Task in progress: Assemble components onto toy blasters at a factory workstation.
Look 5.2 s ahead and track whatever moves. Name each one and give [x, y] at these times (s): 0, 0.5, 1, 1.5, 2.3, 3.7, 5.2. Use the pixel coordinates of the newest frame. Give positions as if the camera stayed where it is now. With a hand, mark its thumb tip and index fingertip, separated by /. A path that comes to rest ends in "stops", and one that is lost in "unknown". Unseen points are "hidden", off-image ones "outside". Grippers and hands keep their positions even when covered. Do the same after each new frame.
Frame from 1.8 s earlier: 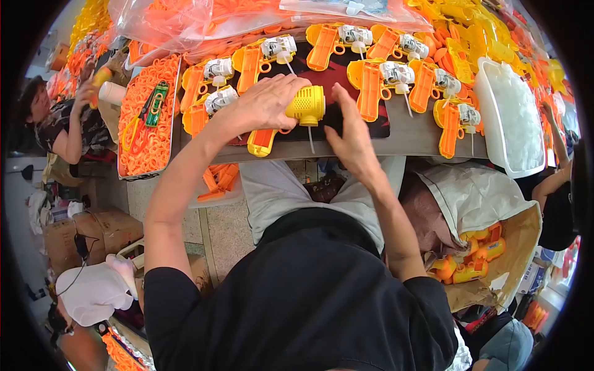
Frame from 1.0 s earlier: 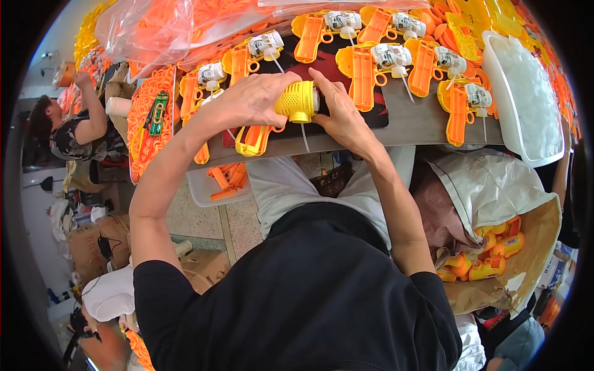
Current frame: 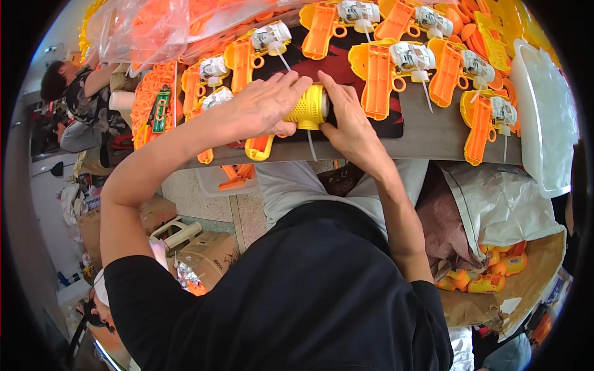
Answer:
yellow and orange toy blaster: [284, 111] [281, 116] [282, 118] [286, 122] [297, 116] [249, 79] [149, 96]
left hand: [287, 127]/[306, 79] [284, 130]/[312, 88] [282, 131]/[311, 91] [287, 137]/[308, 93] [298, 140]/[285, 97] [246, 103]/[244, 49] [255, 76]/[249, 31]
right hand: [326, 124]/[321, 73] [330, 99]/[326, 91] [326, 100]/[326, 96] [309, 112]/[322, 95] [296, 121]/[298, 90] [321, 108]/[319, 81] [449, 92]/[448, 83]

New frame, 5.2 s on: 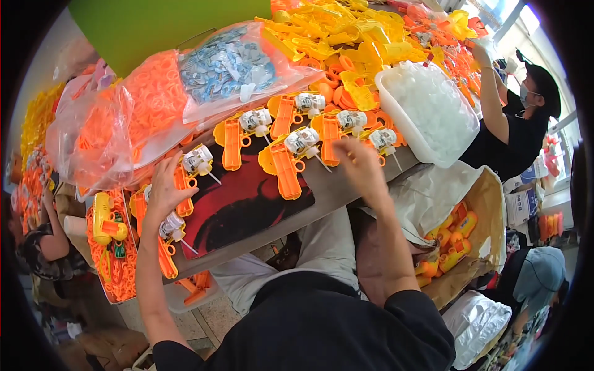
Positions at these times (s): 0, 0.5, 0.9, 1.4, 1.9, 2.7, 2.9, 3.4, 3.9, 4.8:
toy blaster body with white motor: [188, 170] [234, 200] [222, 221] [224, 218] [218, 217] [217, 217] [218, 220] [218, 217] [220, 216] [226, 215]
yellow blaster shell half: hidden [358, 69] [242, 179] [238, 198] [230, 200] [230, 204] [232, 205] [231, 206] [233, 206] [237, 209]
left hand: [192, 191]/[180, 152] [236, 220]/[232, 176] [235, 198]/[236, 148] [235, 214]/[238, 178] [224, 218]/[229, 182] [223, 218]/[227, 185] [223, 220]/[230, 186] [222, 223]/[231, 189] [227, 224]/[238, 183] [234, 225]/[246, 174]
right hand: [337, 150]/[335, 144] [360, 92]/[365, 87] [272, 147]/[253, 155] [264, 205]/[255, 163] [255, 208]/[243, 168] [254, 213]/[242, 171] [253, 213]/[241, 173] [251, 215]/[240, 176] [254, 215]/[241, 176] [239, 216]/[242, 183]

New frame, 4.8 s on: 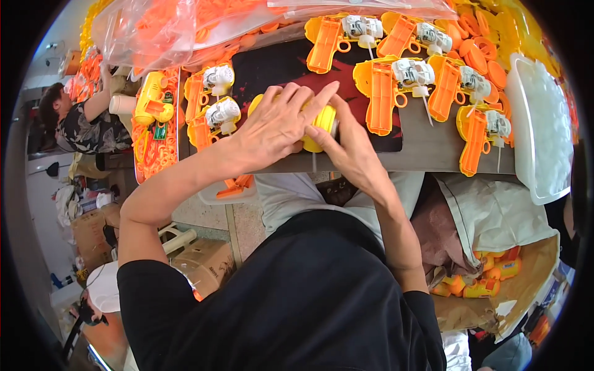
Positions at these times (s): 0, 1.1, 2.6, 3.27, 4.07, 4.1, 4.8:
toy blaster body with white motor: [292, 125] [281, 133] [316, 123] [317, 111] [314, 109] [314, 108] [283, 96]
yellow blaster shell half: [308, 122] [281, 122] [328, 111] [329, 102] [327, 99] [327, 99] [292, 79]
left hand: [298, 138]/[334, 86] [283, 155]/[273, 107] [325, 143]/[336, 73] [326, 124]/[353, 66] [321, 125]/[346, 68] [320, 125]/[345, 68] [310, 116]/[298, 53]
right hand: [308, 131]/[326, 94] [301, 135]/[299, 109] [322, 139]/[334, 76] [339, 110]/[356, 98] [330, 105]/[357, 104] [329, 106]/[356, 104] [326, 97]/[340, 49]

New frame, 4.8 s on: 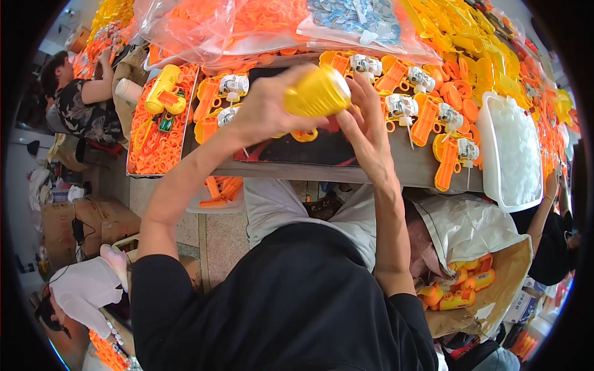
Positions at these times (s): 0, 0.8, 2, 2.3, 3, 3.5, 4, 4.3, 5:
toy blaster body with white motor: [311, 102] [278, 97] [280, 95] [287, 98] [300, 125] [304, 126] [303, 130] [260, 103] [257, 106]
yellow blaster shell half: [314, 93] [271, 93] [270, 90] [279, 92] [307, 115] [303, 121] [308, 126] [253, 101] [249, 103]
left hand: [323, 125]/[321, 73] [282, 116]/[277, 66] [297, 100]/[283, 80] [289, 111]/[288, 78] [294, 132]/[282, 94] [310, 144]/[289, 111] [289, 145]/[311, 97] [265, 124]/[253, 77] [265, 121]/[251, 74]
right hand: [341, 110]/[353, 77] [316, 146]/[325, 116] [321, 132]/[328, 107] [324, 141]/[332, 119] [337, 124]/[342, 95] [292, 147]/[300, 100] [303, 148]/[319, 98] [301, 160]/[314, 112] [295, 146]/[302, 109]

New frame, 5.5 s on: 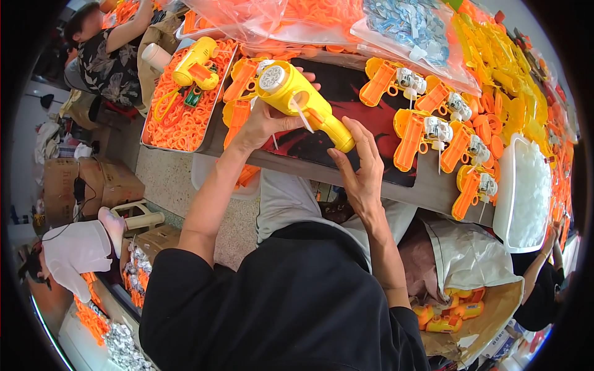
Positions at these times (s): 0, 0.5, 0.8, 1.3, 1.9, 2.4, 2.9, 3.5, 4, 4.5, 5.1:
toy blaster body with white motor: [300, 103] [321, 117] [322, 114] [312, 111] [332, 134] [346, 130] [331, 107] [312, 107] [311, 112] [321, 111] [321, 113]
yellow blaster shell half: [292, 98] [319, 118] [318, 114] [305, 103] [329, 130] [343, 125] [324, 108] [303, 102] [302, 107] [313, 106] [313, 104]
left hand: [306, 124]/[301, 71] [327, 146]/[319, 98] [331, 137]/[325, 92] [315, 129]/[315, 91] [328, 149]/[319, 107] [343, 147]/[336, 106] [330, 139]/[332, 87] [319, 136]/[324, 79] [315, 139]/[323, 73] [323, 137]/[330, 74] [314, 122]/[318, 79]
right hand: [330, 152]/[346, 118] [328, 130]/[347, 106] [335, 131]/[348, 104] [335, 171]/[350, 139] [359, 145]/[373, 114] [335, 149]/[362, 97] [370, 150]/[407, 98] [346, 158]/[359, 126] [344, 161]/[358, 129] [350, 163]/[365, 131] [343, 167]/[360, 136]

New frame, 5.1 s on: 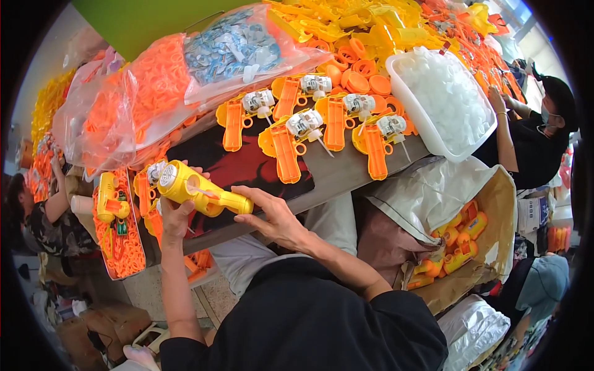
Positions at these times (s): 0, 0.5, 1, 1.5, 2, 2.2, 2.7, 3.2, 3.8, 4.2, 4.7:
toy blaster body with white motor: [197, 190] [192, 200] [213, 180] [218, 178] [225, 177] [224, 179] [221, 178] [238, 191] [233, 175] [235, 178] [200, 181]
yellow blaster shell half: [187, 188] [183, 195] [211, 176] [218, 173] [226, 171] [224, 173] [220, 172] [240, 189] [236, 171] [237, 174] [193, 181]
orange nozzle ring: hidden hidden [305, 55] [234, 156] [238, 156] [235, 159] [233, 158] [254, 179] [254, 159] [250, 165] [179, 162]
left hand: [193, 203]/[185, 161] [194, 205]/[176, 178] [231, 192]/[203, 153] [243, 184]/[216, 136] [243, 187]/[220, 148] [242, 187]/[218, 154] [241, 187]/[215, 152] [249, 198]/[246, 154] [249, 189]/[233, 144] [250, 187]/[230, 154] [197, 200]/[182, 156]
right hand: [239, 218]/[236, 185] [372, 61]/[373, 60] [315, 59]/[321, 57] [255, 173]/[243, 157] [250, 173]/[232, 133] [258, 172]/[223, 148] [254, 174]/[221, 148] [225, 143]/[220, 161] [228, 122]/[220, 147] [226, 130]/[222, 146] [233, 213]/[233, 182]

